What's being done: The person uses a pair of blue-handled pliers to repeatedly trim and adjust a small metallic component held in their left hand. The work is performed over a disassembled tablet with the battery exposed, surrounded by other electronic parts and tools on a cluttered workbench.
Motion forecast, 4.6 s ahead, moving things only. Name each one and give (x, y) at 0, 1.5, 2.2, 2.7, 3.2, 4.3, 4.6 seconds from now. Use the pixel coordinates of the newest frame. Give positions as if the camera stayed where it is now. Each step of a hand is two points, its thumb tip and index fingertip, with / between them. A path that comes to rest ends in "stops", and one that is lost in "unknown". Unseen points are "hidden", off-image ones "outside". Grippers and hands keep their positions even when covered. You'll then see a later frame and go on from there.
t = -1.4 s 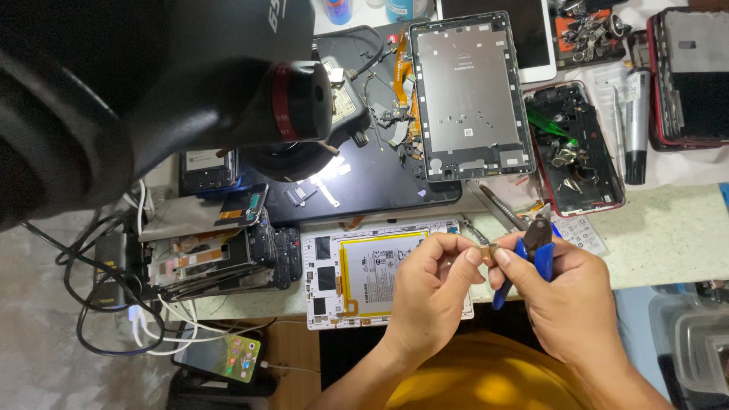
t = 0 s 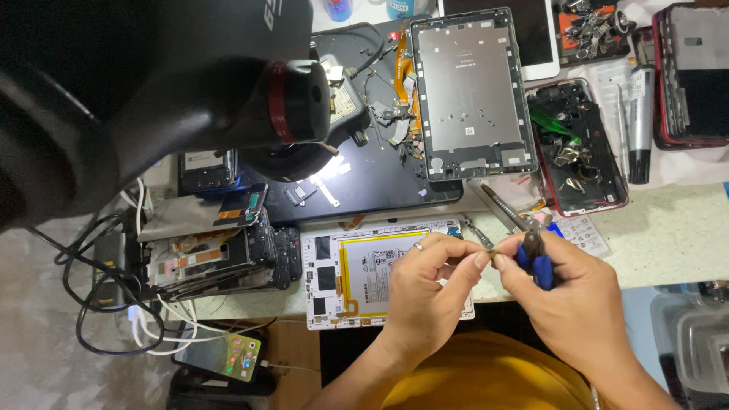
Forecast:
blue-handled cutting pliers: (534, 256) (701, 244) (524, 278) (527, 304) (511, 296) (516, 297) (517, 301)
small metal component: (491, 255) (649, 228) (459, 246) (469, 267) (459, 257) (467, 263) (472, 266)
left hand: (482, 259)/(481, 256) (582, 168)/(577, 166) (452, 248)/(457, 247) (457, 268)/(462, 267) (450, 263)/(454, 253) (461, 271)/(465, 262) (462, 272)/(470, 265)
right hand: (503, 262)/(504, 251) (660, 237)/(659, 227) (522, 268)/(487, 259) (499, 315)/(498, 304) (520, 329)/(503, 296) (522, 331)/(516, 302) (526, 326)/(515, 291)

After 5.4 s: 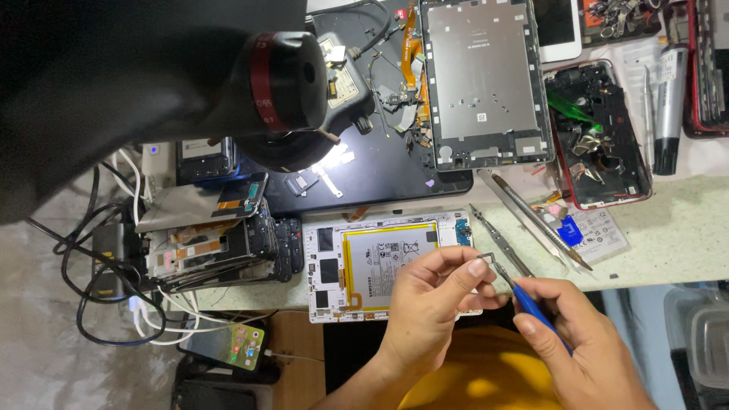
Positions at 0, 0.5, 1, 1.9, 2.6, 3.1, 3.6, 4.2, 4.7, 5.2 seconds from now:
blue-handled cutting pliers: (527, 303) (519, 298) (520, 299) (521, 295) (510, 292) (526, 294) (511, 299) (530, 294) stops
left hand: (476, 264)/(486, 263) (478, 260)/(489, 261) (480, 266)/(486, 262) (480, 261)/(493, 265) (469, 255)/(475, 255) (468, 264)/(472, 272) (468, 259)/(474, 260) (473, 263)/(480, 265) (478, 267)/(482, 268) (482, 265)/(489, 262)
right hand: (524, 321)/(518, 288) (536, 309)/(516, 303) (525, 317)/(517, 295) (521, 307)/(523, 298) (500, 298)/(508, 293) (517, 315)/(528, 302) (500, 312)/(509, 295) (518, 310)/(537, 297) (522, 312)/(527, 289) (525, 311)/(525, 295)

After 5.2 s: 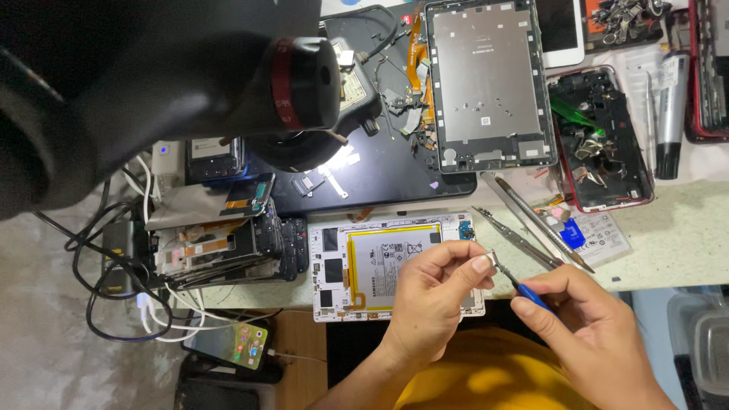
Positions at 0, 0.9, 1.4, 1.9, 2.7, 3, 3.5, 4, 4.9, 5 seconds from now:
left hand: (484, 262)/(491, 260) (483, 255)/(484, 259) (479, 255)/(481, 259) (480, 254)/(483, 258) (487, 263)/(493, 256) (483, 269)/(481, 271) (491, 260)/(481, 267) (482, 258)/(498, 260) stops
right hand: (526, 309)/(526, 294) (515, 303)/(518, 290) (517, 301)/(514, 288) (521, 301)/(519, 295) (523, 303)/(533, 281) (517, 309)/(530, 284) (522, 314)/(530, 291) (519, 311)/(521, 292) (536, 302)/(529, 310) (539, 299)/(529, 311)

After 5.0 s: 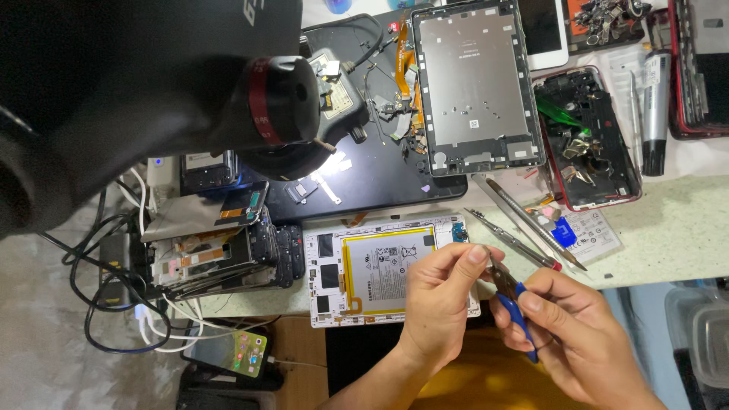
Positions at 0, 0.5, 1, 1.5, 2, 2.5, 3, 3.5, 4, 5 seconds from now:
blue-handled cutting pliers: (513, 300) (513, 287) (517, 286) (516, 293) (522, 287) (513, 295) (511, 292) (524, 286) (523, 290) (519, 289)
small metal component: (487, 254) (485, 250) (478, 249) (483, 249) (486, 249) (481, 245) (478, 244) (486, 249) (486, 245) (482, 239)
left hand: (479, 253)/(495, 259) (477, 250)/(495, 248) (465, 246)/(474, 255) (471, 244)/(480, 254) (478, 241)/(479, 253) (468, 237)/(475, 251) (464, 235)/(472, 251) (472, 251)/(475, 255) (470, 241)/(478, 250) (467, 239)/(474, 243)
right hand: (533, 297)/(524, 310) (522, 295)/(511, 291) (514, 302)/(531, 303) (513, 313)/(514, 302) (516, 310)/(535, 304) (500, 313)/(513, 307) (502, 315)/(517, 312) (524, 306)/(525, 291) (538, 291)/(517, 290) (525, 306)/(521, 306)

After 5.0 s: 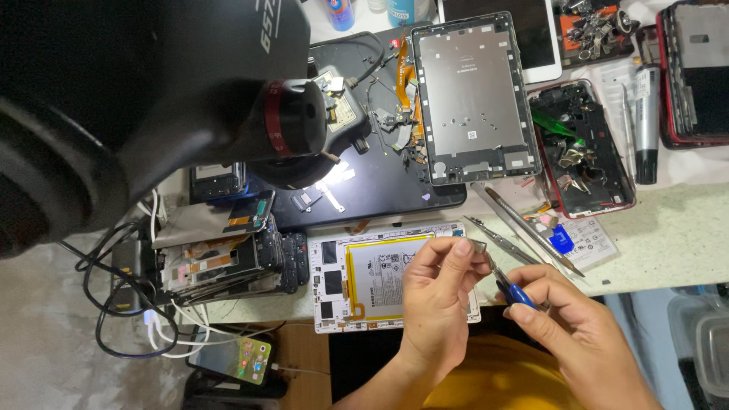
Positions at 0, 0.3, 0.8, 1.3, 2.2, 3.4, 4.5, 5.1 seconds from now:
small metal component: (478, 246) (481, 250) (488, 259) (488, 258) (480, 250) (484, 245) (479, 267) (479, 262)
left hand: (464, 246)/(471, 250) (467, 251)/(473, 252) (475, 259)/(481, 264) (474, 257)/(479, 263) (465, 247)/(476, 254) (465, 254)/(474, 250) (465, 266)/(474, 267) (465, 261)/(474, 263)
right hand: (522, 311)/(518, 311) (521, 311)/(522, 313) (521, 309)/(521, 313) (526, 310)/(525, 306) (513, 286)/(506, 292) (519, 287)/(515, 299) (513, 314)/(519, 293) (510, 305)/(515, 311)

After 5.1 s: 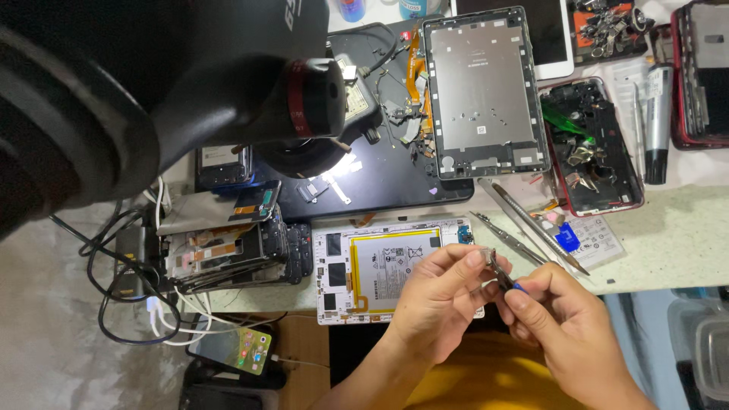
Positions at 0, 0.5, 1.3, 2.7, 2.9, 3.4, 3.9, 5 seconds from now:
blue-handled cutting pliers: (514, 288) (507, 290) (520, 282) (526, 279) (522, 281) (520, 285) (531, 285) (536, 282)
left hand: (473, 253)/(482, 256) (473, 248)/(484, 251) (474, 245)/(481, 235) (482, 251)/(486, 253) (480, 251)/(485, 252) (476, 257)/(480, 261) (483, 257)/(490, 259) (483, 255)/(488, 257)
right hand: (516, 299)/(521, 305) (521, 286)/(523, 304) (516, 297)/(522, 297) (528, 291)/(525, 283) (521, 292)/(518, 288) (525, 296)/(520, 286) (527, 296)/(521, 292) (532, 297)/(538, 294)

